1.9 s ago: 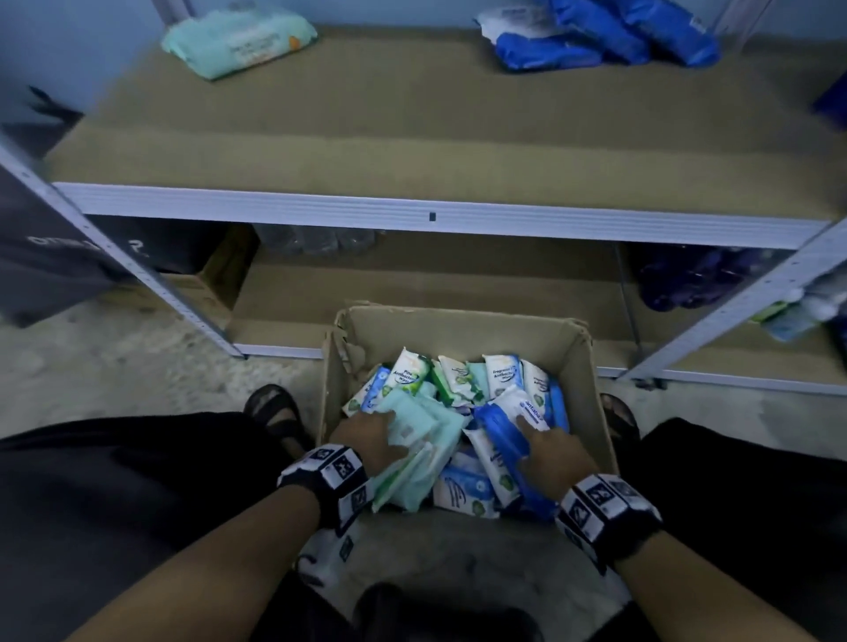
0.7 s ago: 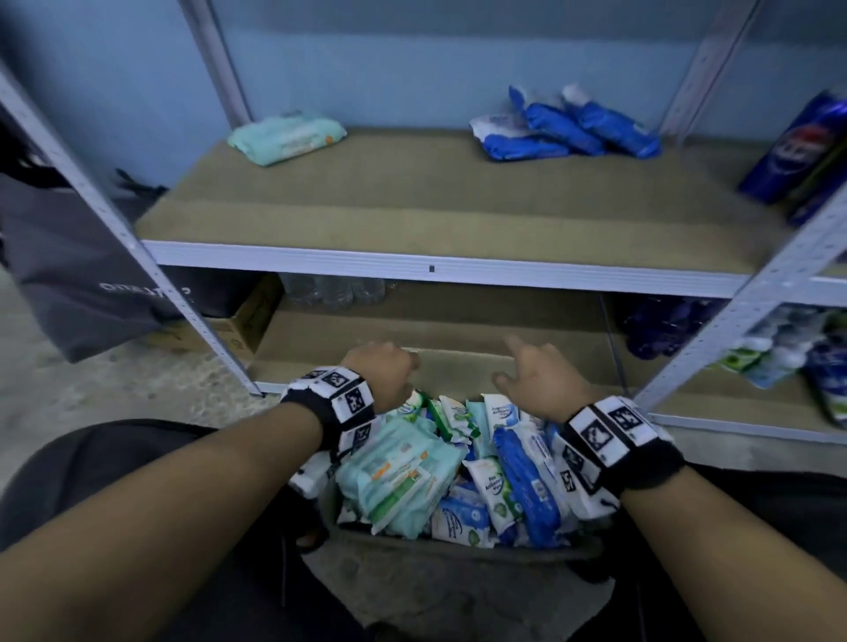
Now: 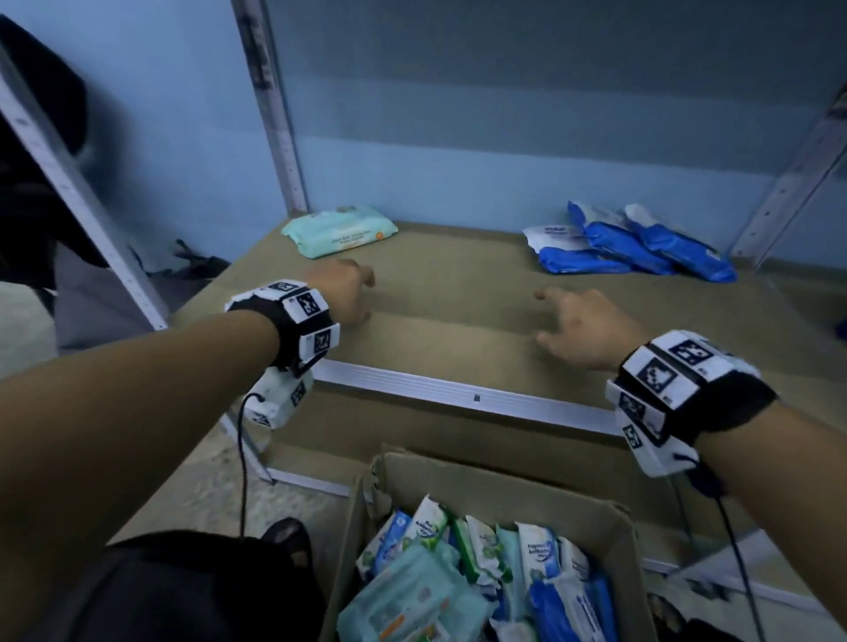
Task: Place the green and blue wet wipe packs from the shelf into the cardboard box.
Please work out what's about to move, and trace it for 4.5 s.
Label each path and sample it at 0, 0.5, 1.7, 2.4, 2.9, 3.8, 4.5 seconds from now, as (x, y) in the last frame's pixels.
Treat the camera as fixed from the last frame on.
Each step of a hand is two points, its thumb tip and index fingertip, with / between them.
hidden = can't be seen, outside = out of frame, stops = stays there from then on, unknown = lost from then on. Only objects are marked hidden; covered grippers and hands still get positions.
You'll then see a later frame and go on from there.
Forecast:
mint green wet wipe pack: (340, 230) (347, 226) (361, 277) (367, 293) (397, 328) (440, 566) (459, 552)
blue and white wet wipe pack: (573, 250) (552, 240) (543, 306) (535, 329) (530, 378) (554, 595) (540, 569)
left hand: (368, 310)/(371, 278) (345, 271)/(327, 233) (369, 303)/(354, 293) (380, 324)/(338, 280) (385, 388)/(360, 330) (441, 619)/(415, 559) (475, 618)/(478, 562)
right hand: (537, 334)/(537, 293) (527, 273)/(539, 250) (551, 342)/(532, 336) (521, 364)/(546, 331) (529, 435)/(544, 380) outside/(577, 608) (577, 631)/(564, 593)

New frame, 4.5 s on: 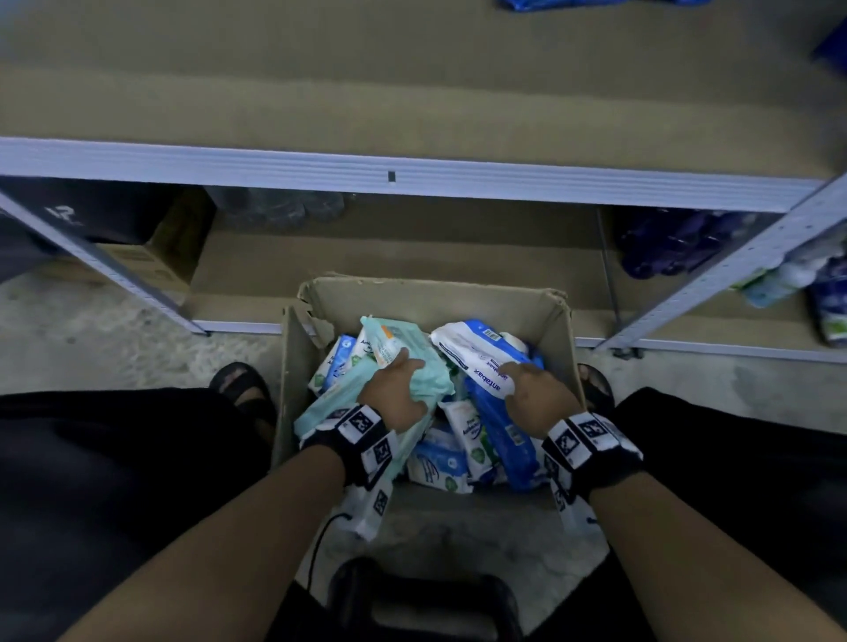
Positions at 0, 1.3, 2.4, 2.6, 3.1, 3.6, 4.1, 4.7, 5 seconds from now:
blue and white wet wipe pack: (556, 3) (556, 3) outside outside outside (492, 25) (451, 55) (452, 60) (433, 95)
blue and white wet wipe pack: outside outside outside outside outside (599, 35) (606, 57) (591, 68) (576, 81)
left hand: (422, 403)/(421, 361) (535, 99)/(541, 79) outside outside (544, 10)/outside (493, 60)/(445, 38) (471, 107)/(408, 69) (439, 108)/(400, 59) (417, 162)/(373, 72)
right hand: (513, 396)/(502, 371) (646, 128)/(633, 107) outside outside outside (636, 64)/(609, 66) (554, 99)/(599, 77) (568, 127)/(596, 94) (549, 124)/(600, 125)

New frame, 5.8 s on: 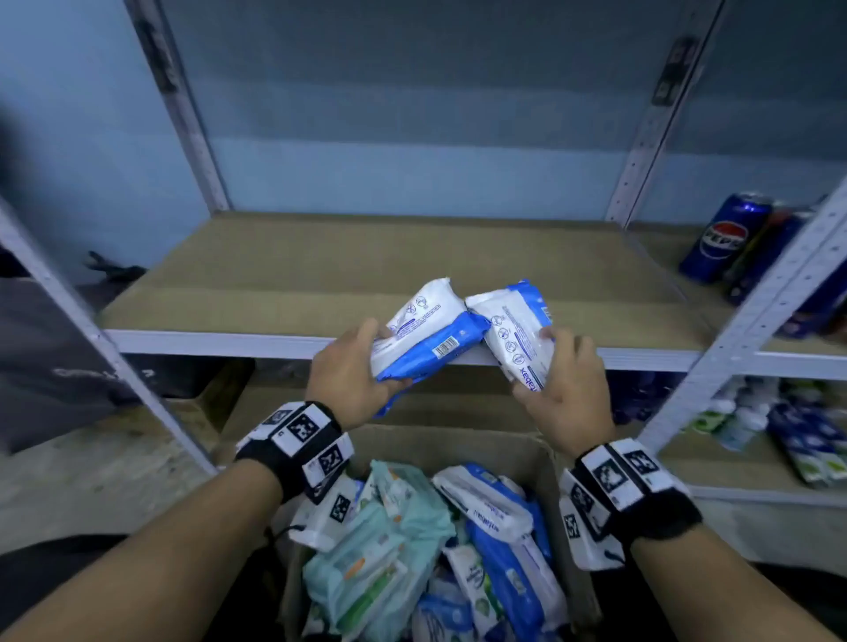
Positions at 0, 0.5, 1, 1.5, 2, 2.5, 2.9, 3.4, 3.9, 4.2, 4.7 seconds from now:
mint green wet wipe pack: (410, 499) (410, 499) (410, 499) (410, 499) (412, 496) (438, 499) (434, 492) stops
blue and white wet wipe pack: (484, 500) (484, 500) (484, 500) (484, 500) (481, 502) (519, 510) (518, 510) stops
blue and white wet wipe pack: (426, 336) (420, 514) (371, 502) (354, 486) (349, 496) (349, 496) (349, 496) (349, 496) (349, 496) (349, 496) (351, 485)
blue and white wet wipe pack: (516, 334) (507, 521) (463, 609) (478, 615) (478, 615) (478, 615) (478, 615) (478, 615) (478, 615) (478, 615) (471, 575)
left hand: (411, 382)/(386, 342) (410, 559)/(387, 509) (377, 522)/(346, 502) (373, 526)/(359, 495) (404, 516)/(411, 495) (471, 524)/(476, 505) (443, 535)/(443, 509) (331, 509)/(323, 497) (321, 487)/(317, 502) (329, 462)/(327, 479) (352, 507)/(343, 488)
right hand: (516, 388)/(543, 338) (503, 555)/(528, 499) (491, 635)/(482, 573) (504, 575)/(490, 556) (505, 537)/(495, 506) (526, 556)/(521, 537) (518, 556)/(518, 533) (550, 540)/(555, 509) (565, 538)/(566, 505) (450, 554)/(465, 491) (458, 582)/(469, 522)

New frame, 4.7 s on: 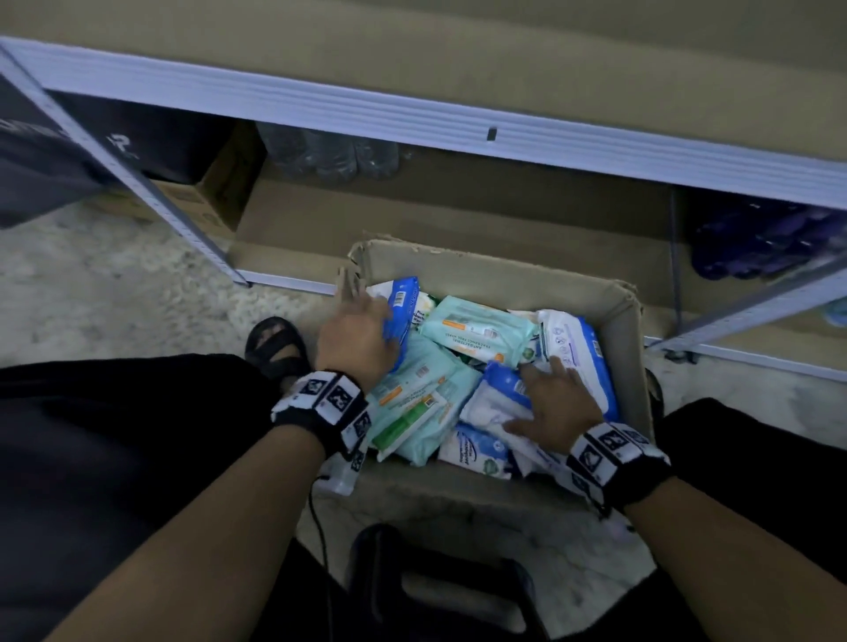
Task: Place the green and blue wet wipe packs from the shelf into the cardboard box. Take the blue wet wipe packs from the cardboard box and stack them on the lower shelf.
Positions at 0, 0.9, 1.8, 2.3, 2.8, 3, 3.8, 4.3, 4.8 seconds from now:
blue and white wet wipe pack: (392, 315) (239, 423) stops
blue and white wet wipe pack: (516, 417) (414, 461) stops
open cardboard box: (490, 381) (484, 381) (471, 385) (433, 395) (401, 406) (385, 415) (362, 439) (366, 432) (343, 438)
left hand: (392, 337)/(381, 314) (353, 334)/(325, 305) (335, 387)/(325, 394) (289, 414)/(281, 427) (250, 444)/(245, 460) (234, 463)/(230, 483) (199, 506)/(192, 521) (202, 480)/(202, 461) (180, 497)/(181, 489)
right hand: (502, 422)/(520, 365) (631, 404)/(641, 379) (622, 397)/(615, 395) (577, 383)/(568, 383) (532, 375)/(522, 382) (506, 371)/(507, 382) (502, 398)/(492, 404) (486, 392)/(486, 377) (464, 386)/(461, 383)

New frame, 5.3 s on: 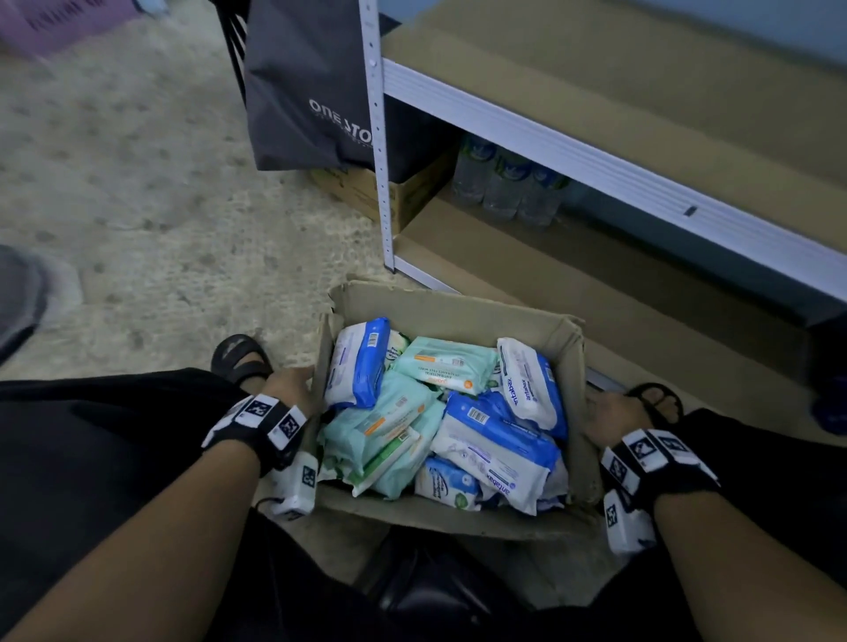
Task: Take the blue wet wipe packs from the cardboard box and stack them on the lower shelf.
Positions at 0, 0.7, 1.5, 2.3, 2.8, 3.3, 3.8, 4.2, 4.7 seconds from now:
blue and white wet wipe pack: (529, 385) (525, 374) (510, 368) (497, 410) (501, 411) (504, 415) (533, 375) (535, 255) (524, 269)
blue and white wet wipe pack: (357, 363) (360, 348) (398, 381) (397, 405) (401, 413) (404, 419) (411, 424) (430, 279) (443, 262)
left hand: (321, 389)/(317, 383) (378, 382)/(359, 363) (376, 367)/(387, 350) (406, 395)/(380, 372) (413, 398)/(370, 368) (402, 446)/(386, 382) (401, 436)/(398, 381) (419, 291)/(418, 254) unknown
right hand: (586, 418)/(593, 410) (502, 401)/(523, 381) (544, 361)/(535, 347) (494, 419)/(523, 384) (499, 437)/(521, 383) (502, 449)/(530, 414) (541, 401)/(548, 370) (535, 282)/(549, 247) (527, 260)/(534, 248)

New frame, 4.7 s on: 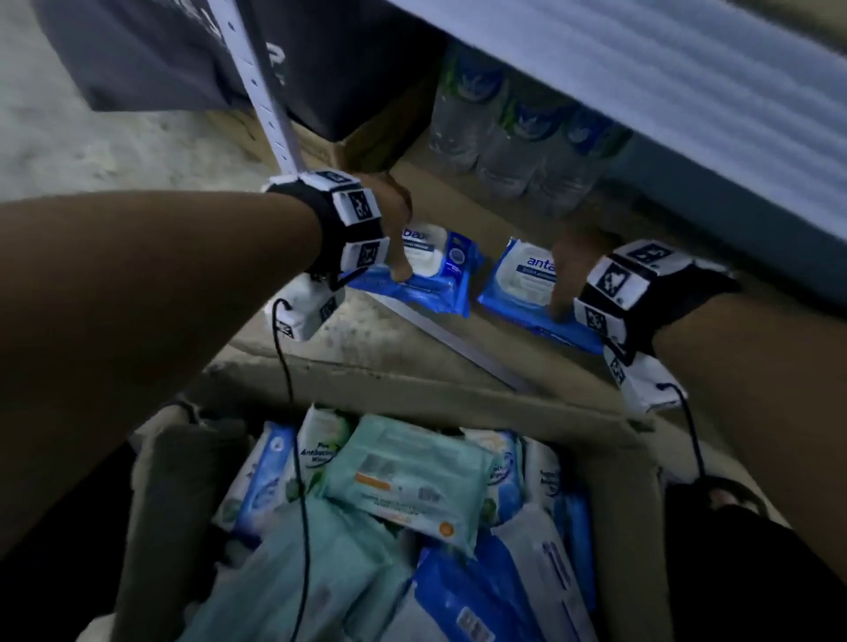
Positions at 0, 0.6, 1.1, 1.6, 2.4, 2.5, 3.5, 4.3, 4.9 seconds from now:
blue and white wet wipe pack: (540, 291) (512, 298) (508, 297) (508, 295) (527, 311) stops
blue and white wet wipe pack: (406, 301) (429, 248) (423, 241) (415, 234) (404, 255) stops
blue and white wet wipe pack: (463, 602) (463, 602) (463, 602) (463, 602) (463, 602) (463, 602) (477, 593) (382, 559) (343, 517)
blue and white wet wipe pack: (536, 572) (536, 572) (536, 572) (536, 572) (536, 572) (536, 572) (532, 536) (538, 611) (502, 618)
right hand: (551, 289)/(561, 263) (515, 308)/(523, 280) (514, 317)/(511, 296) (497, 309)/(498, 287) (543, 486)/(521, 459) (539, 530)/(522, 509) (530, 631)/(564, 608) outside outside

